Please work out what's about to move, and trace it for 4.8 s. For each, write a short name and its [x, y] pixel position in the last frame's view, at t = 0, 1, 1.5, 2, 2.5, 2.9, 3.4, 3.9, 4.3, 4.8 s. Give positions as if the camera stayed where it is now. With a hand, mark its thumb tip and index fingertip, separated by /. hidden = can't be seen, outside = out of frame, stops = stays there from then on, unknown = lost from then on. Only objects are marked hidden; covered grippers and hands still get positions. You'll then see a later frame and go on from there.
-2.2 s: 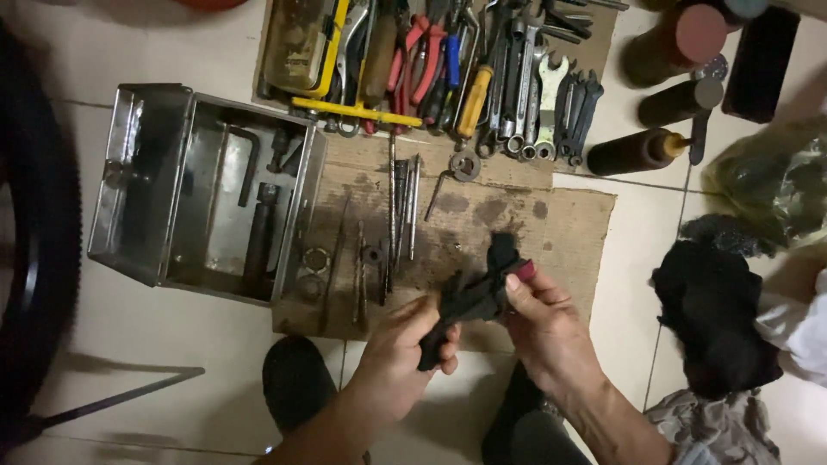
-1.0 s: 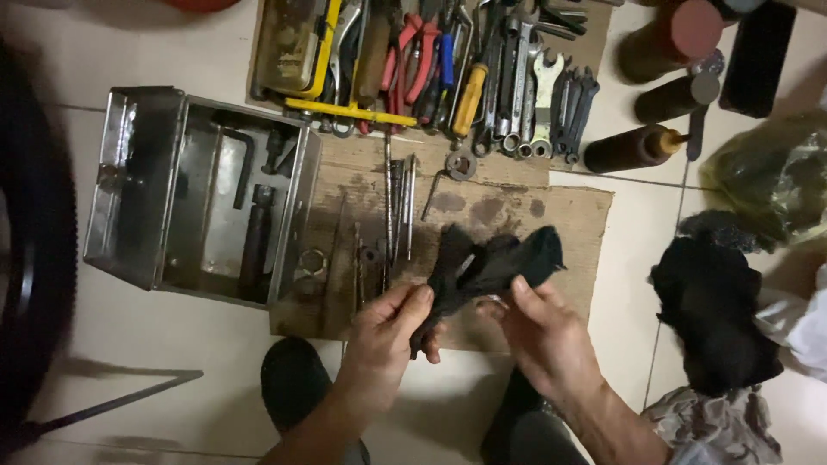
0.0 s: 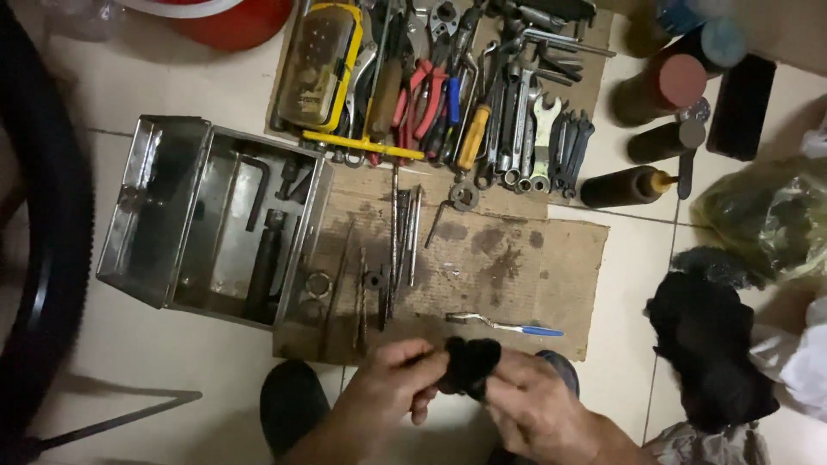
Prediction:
left hand: [441, 363]/[446, 377] [441, 352]/[453, 352] [441, 370]/[435, 401] [457, 404]/[456, 388] [428, 353]/[429, 376] [421, 347]/[429, 361] [440, 359]/[449, 363] [460, 375]/[459, 366] [460, 359]/[457, 393] [438, 339]/[437, 371]
right hand: [490, 396]/[464, 380] [503, 369]/[492, 348] [485, 396]/[475, 385] [484, 402]/[479, 385] [508, 373]/[502, 354] [490, 358]/[477, 327] [489, 355]/[510, 363] [496, 358]/[503, 365] [503, 366]/[509, 367] [490, 346]/[475, 297]

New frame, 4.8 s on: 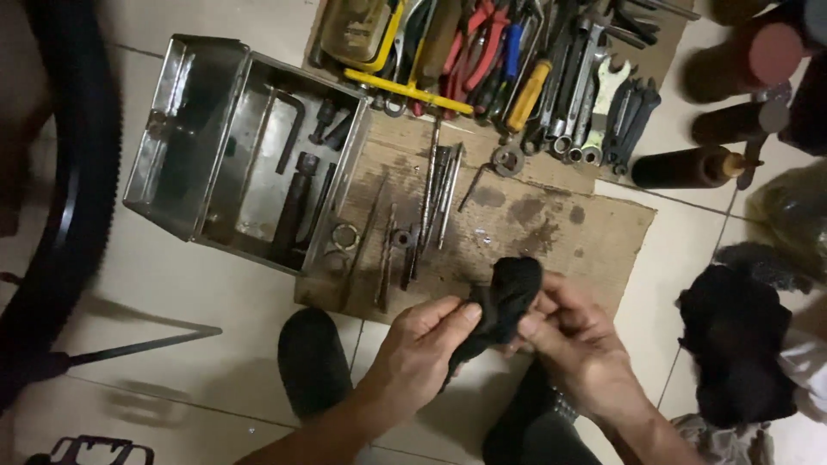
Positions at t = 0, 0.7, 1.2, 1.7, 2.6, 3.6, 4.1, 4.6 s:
short dark metal tool bit: hidden hidden hidden hidden hidden [451, 292] [462, 294] [470, 292]
left hand: [469, 314]/[464, 346] [475, 327]/[477, 324] [452, 294]/[500, 304] [477, 336]/[482, 317] [478, 331]/[492, 311] [451, 301]/[438, 285] [456, 318]/[456, 309] [455, 332]/[467, 313]
right hand: [525, 329]/[513, 275] [521, 305]/[513, 281] [536, 323]/[554, 321] [526, 308]/[536, 316] [516, 285]/[489, 277] [536, 283]/[531, 262] [492, 311]/[483, 300] [512, 301]/[490, 286]

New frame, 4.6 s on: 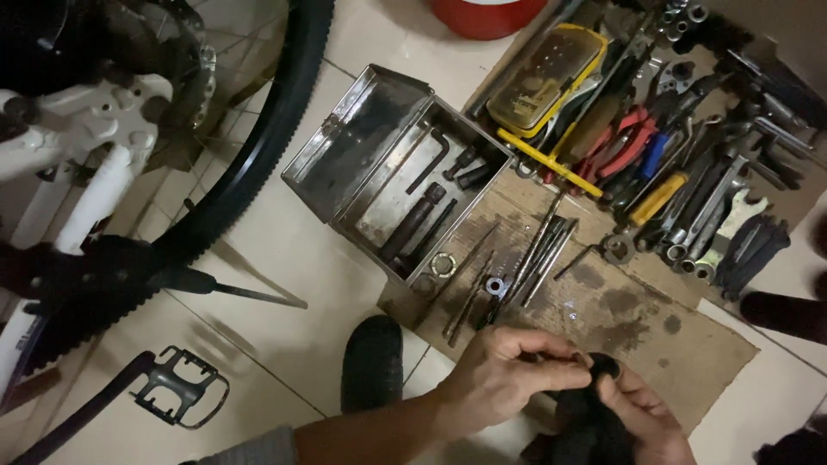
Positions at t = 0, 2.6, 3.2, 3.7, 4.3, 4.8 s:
short dark metal tool bit: [571, 359] hidden hidden hidden [425, 232] [425, 232]
left hand: [571, 381]/[583, 370] [427, 207]/[424, 208] [428, 202]/[424, 202] [438, 200]/[435, 199] [527, 282]/[516, 282] [528, 270]/[515, 265]

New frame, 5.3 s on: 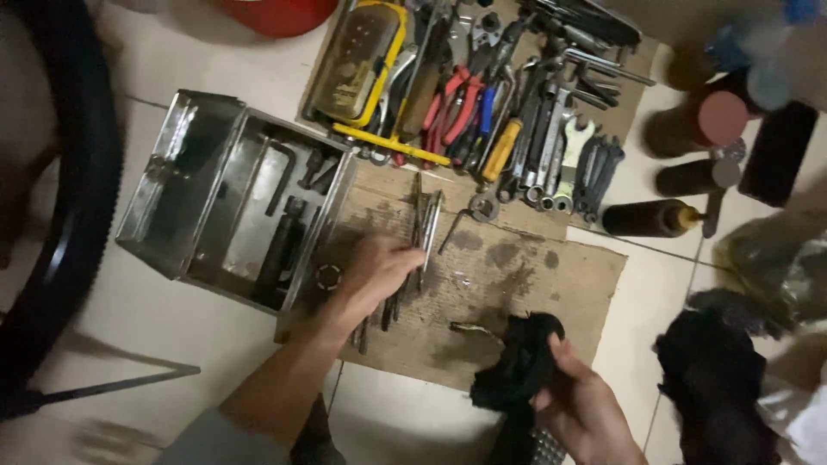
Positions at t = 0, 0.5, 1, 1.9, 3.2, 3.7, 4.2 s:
left hand: [421, 260]/[415, 274] [467, 347]/[462, 338] [482, 361]/[488, 362] [485, 359]/[494, 358] [426, 290]/[429, 295] [436, 315]/[444, 326] [417, 298]/[424, 303]
right hand: [557, 342]/[542, 341] [488, 333]/[477, 331] [554, 267]/[537, 277] [537, 264]/[516, 270] [465, 364]/[451, 369] [481, 365]/[464, 381] [466, 363]/[461, 362]

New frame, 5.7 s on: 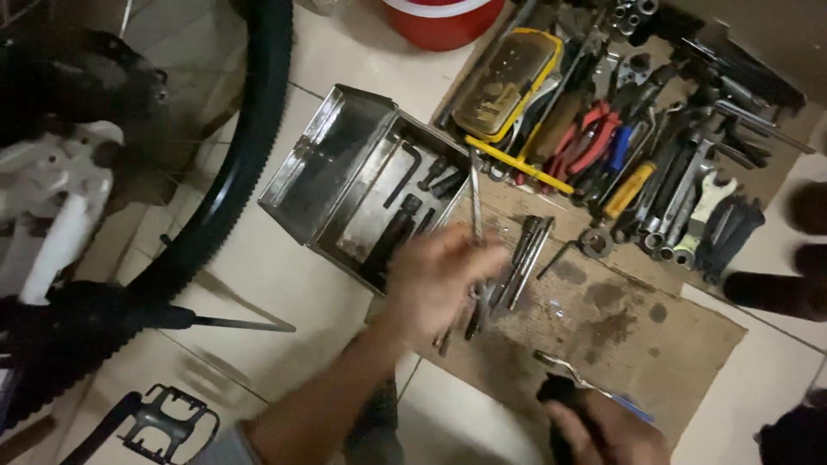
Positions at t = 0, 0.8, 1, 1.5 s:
left hand: [496, 254]/[493, 257] [381, 200]/[383, 208] [392, 188]/[389, 191] [494, 304]/[508, 275]
right hand: [553, 416]/[559, 402] [626, 440]/[624, 419] [625, 443]/[622, 427] [654, 416]/[614, 403]

